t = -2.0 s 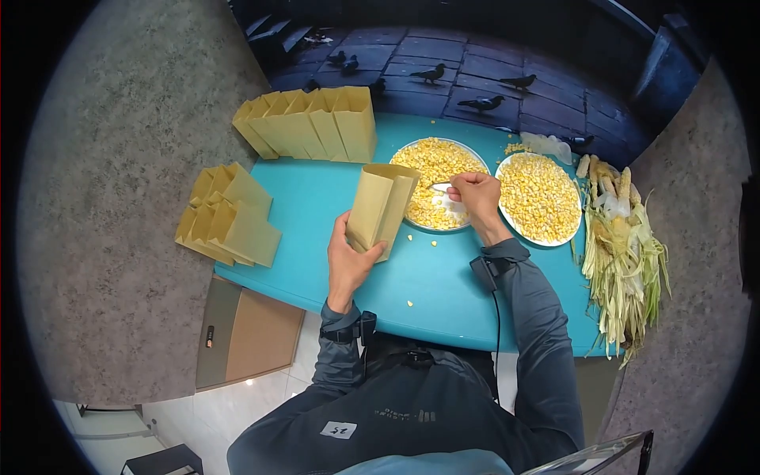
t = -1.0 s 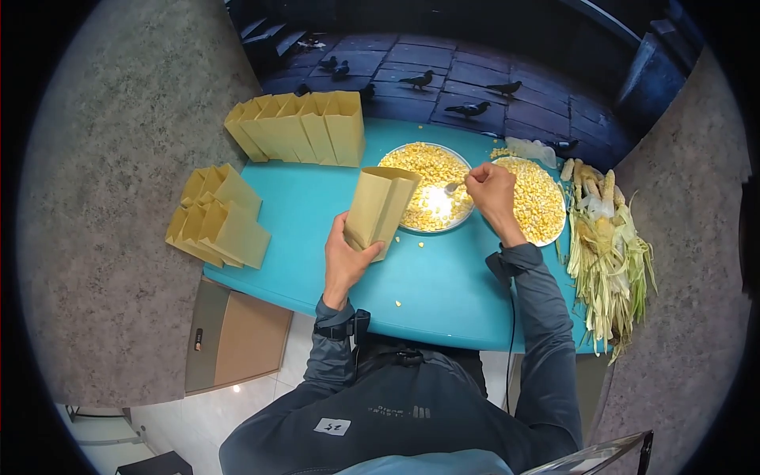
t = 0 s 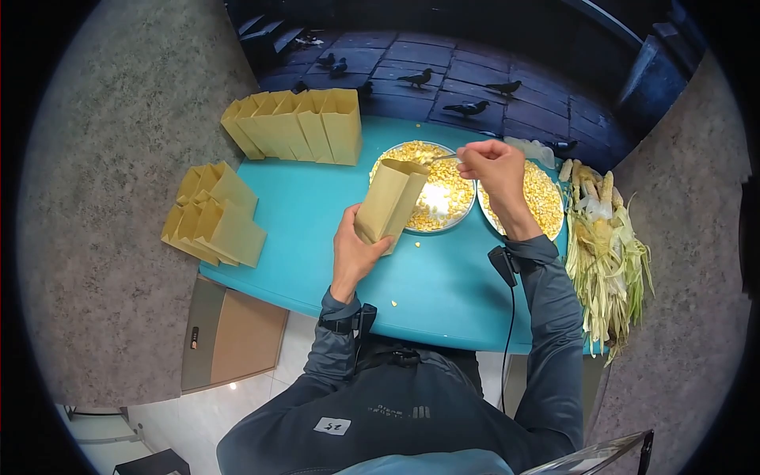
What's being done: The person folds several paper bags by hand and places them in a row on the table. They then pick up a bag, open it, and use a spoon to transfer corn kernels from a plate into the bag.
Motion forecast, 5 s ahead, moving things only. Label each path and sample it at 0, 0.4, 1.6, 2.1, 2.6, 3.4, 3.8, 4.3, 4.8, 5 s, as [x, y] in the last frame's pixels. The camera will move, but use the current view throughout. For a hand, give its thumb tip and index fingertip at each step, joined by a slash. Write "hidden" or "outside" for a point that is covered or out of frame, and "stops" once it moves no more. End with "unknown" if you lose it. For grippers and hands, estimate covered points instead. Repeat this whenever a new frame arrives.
brown paper bag: [389, 203] [386, 206] [391, 209] [376, 209] [373, 212] [395, 207] [376, 210] [374, 208] [393, 206] [396, 208]
small metal spoon: [439, 158] [452, 171] [427, 170] [454, 182] [428, 181] [433, 178] [444, 191] [441, 172] [428, 180] [424, 171]
left hand: [389, 238]/[364, 206] [385, 240]/[359, 210] [391, 245]/[361, 210] [381, 242]/[356, 218] [373, 245]/[347, 218] [393, 242]/[367, 211] [379, 243]/[353, 219] [377, 239]/[351, 216] [393, 242]/[364, 209] [390, 245]/[365, 208]
right hand: [461, 152]/[462, 152] [467, 166]/[468, 165] [447, 170]/[450, 164] [468, 174]/[471, 174] [443, 178]/[443, 178] [445, 178]/[445, 175] [461, 185]/[461, 188] [459, 168]/[460, 169] [441, 181]/[439, 176] [435, 180]/[434, 176]

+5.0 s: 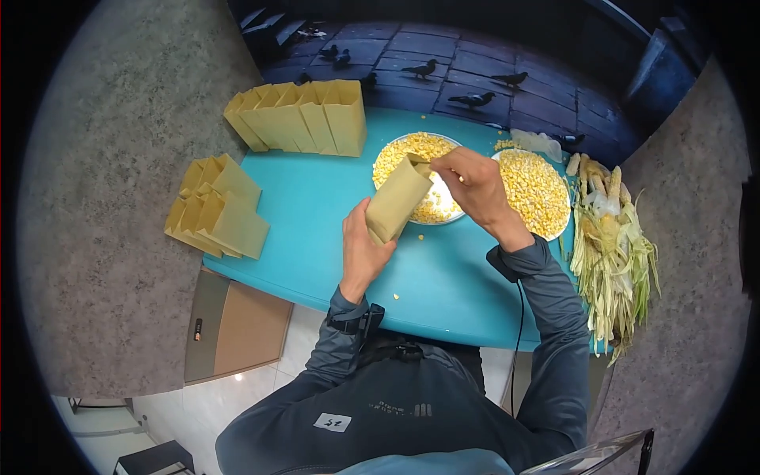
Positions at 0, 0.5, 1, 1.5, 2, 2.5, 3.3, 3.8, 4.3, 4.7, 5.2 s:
brown paper bag: [399, 199] [392, 201] [381, 204] [401, 196] [395, 202] [362, 202] [399, 198] [390, 200] [386, 200] [374, 207] [265, 169]
small metal spoon: [426, 163] [456, 173] [440, 169] [451, 157] [458, 160] [427, 179] [432, 166] [453, 187] [445, 192] [438, 197] [438, 197]
left hand: [393, 237]/[367, 200] [387, 238]/[361, 203] [377, 238]/[352, 204] [393, 235]/[365, 198] [391, 238]/[367, 210] [371, 236]/[347, 214] [393, 236]/[363, 199] [388, 234]/[364, 210] [388, 238]/[370, 213] [362, 247]/[346, 214] [300, 249]/[263, 234]
right hand: [438, 172]/[436, 167] [469, 164]/[472, 164] [455, 165]/[455, 166] [468, 148]/[472, 149] [478, 157]/[478, 157] [440, 173]/[441, 175] [445, 160]/[445, 160] [468, 180]/[471, 180] [413, 184]/[418, 151] [371, 200]/[373, 177] [247, 158]/[244, 150]

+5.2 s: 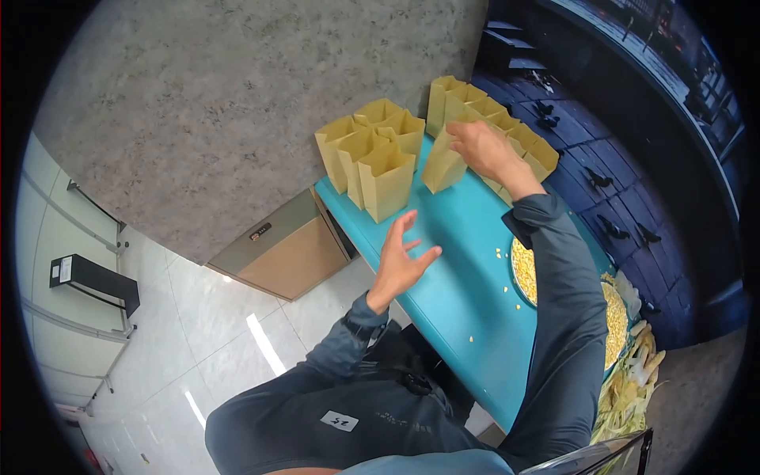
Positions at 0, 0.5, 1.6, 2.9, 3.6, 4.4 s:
brown paper bag: [445, 160] [422, 167] stops
brown paper bag: [536, 164] [536, 164] [527, 178] [499, 264] [482, 255] [481, 256]
left hand: [437, 251]/[412, 212] [427, 274]/[417, 249] [439, 278]/[431, 257] [492, 313]/[494, 248] [478, 300]/[480, 239] [473, 296]/[480, 240]
right hand: [454, 144]/[455, 135] [415, 147]/[416, 148] [535, 151]/[539, 137] [584, 295]/[589, 293] [558, 306]/[561, 313] [572, 297]/[573, 295]

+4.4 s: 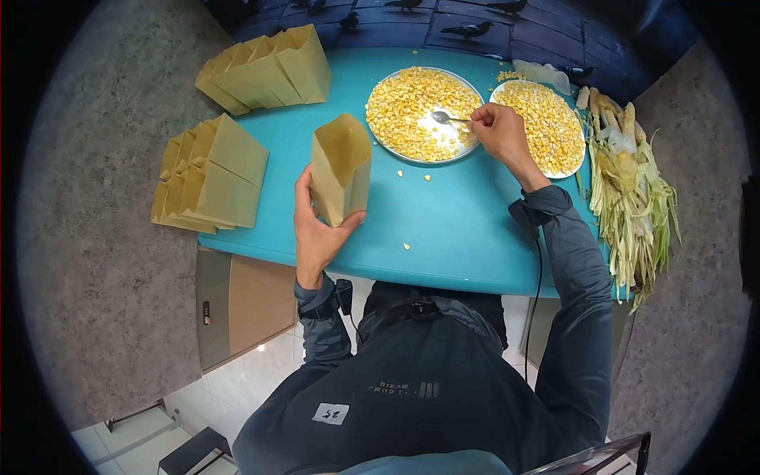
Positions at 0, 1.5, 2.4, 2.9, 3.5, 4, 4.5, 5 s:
brown paper bag: [341, 171] [349, 168] [340, 153] [345, 161] [393, 144] [373, 149] [348, 159] [386, 139]
small metal spoon: [452, 119] [433, 126] [474, 136] [428, 123] [438, 113] [468, 118] [430, 114] [451, 102]
left hand: [362, 214]/[316, 164] [357, 212]/[321, 159] [363, 190]/[318, 152] [361, 200]/[319, 156] [399, 187]/[366, 138] [388, 191]/[345, 147] [365, 200]/[322, 159] [387, 185]/[353, 140]
right hand: [474, 123]/[474, 121] [454, 127]/[453, 127] [490, 126]/[494, 130] [448, 122]/[448, 122] [469, 120]/[470, 113] [492, 118]/[492, 116] [442, 114]/[442, 115] [469, 105]/[470, 104]

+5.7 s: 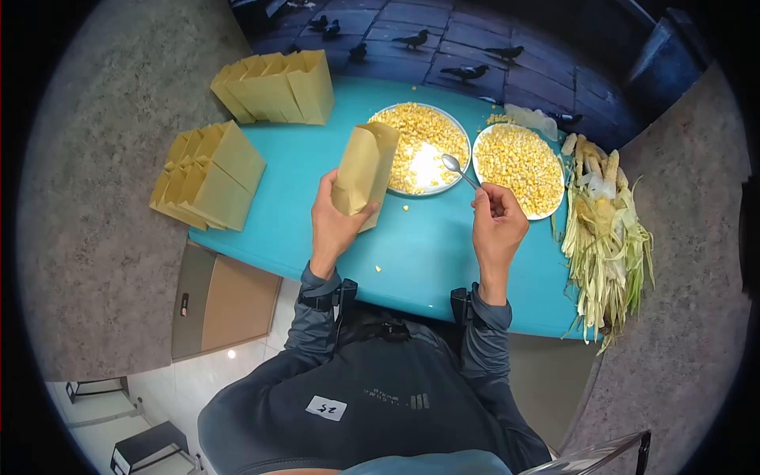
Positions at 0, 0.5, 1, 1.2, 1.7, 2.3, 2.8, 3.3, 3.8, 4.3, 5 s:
brown paper bag: [365, 172] [329, 187] [335, 189] [338, 189] [344, 188] [335, 183] [366, 174] [366, 171] [351, 176] [365, 174] [363, 173]
small metal spoon: [461, 172] [449, 190] [445, 195] [444, 196] [447, 187] [408, 152] [439, 138] [446, 137] [415, 151] [433, 136] [445, 146]
left hand: [376, 205]/[346, 172] [353, 212]/[320, 188] [359, 214]/[327, 188] [362, 216]/[329, 190] [358, 218]/[326, 185] [345, 217]/[316, 178] [368, 210]/[343, 170] [370, 205]/[344, 169] [356, 210]/[327, 172] [369, 210]/[340, 170] [371, 209]/[341, 173]
right hand: [482, 192]/[483, 187] [470, 208]/[471, 204] [464, 212]/[466, 208] [463, 213]/[465, 209] [464, 198]/[467, 195] [422, 155]/[420, 155] [460, 141]/[459, 140] [462, 141]/[461, 139] [428, 156]/[428, 156] [451, 140]/[452, 139] [460, 150]/[458, 149]

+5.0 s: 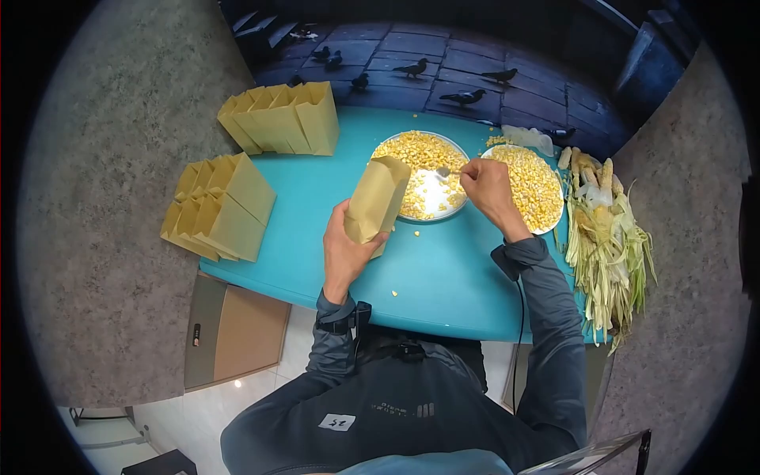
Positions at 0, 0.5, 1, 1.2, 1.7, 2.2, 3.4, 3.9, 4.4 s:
brown paper bag: [376, 202] [353, 206] [382, 201] [387, 198] [378, 202] hidden [387, 199] [365, 205] [364, 207]
small metal spoon: [451, 172] [417, 183] [443, 157] [433, 166] [447, 161] [440, 169] [423, 168] [430, 184] [422, 180]
left hand: [385, 236]/[355, 203] [365, 239]/[333, 207] [389, 235]/[358, 199] [394, 233]/[363, 197] [388, 236]/[357, 203] unknown
right hand: [465, 175]/[464, 174] [430, 184]/[428, 185] [461, 161]/[461, 159] [453, 171]/[452, 166] [463, 171]/[462, 170] [455, 177]/[452, 175] [445, 185]/[444, 179] [444, 192]/[443, 192] [436, 185]/[436, 184]

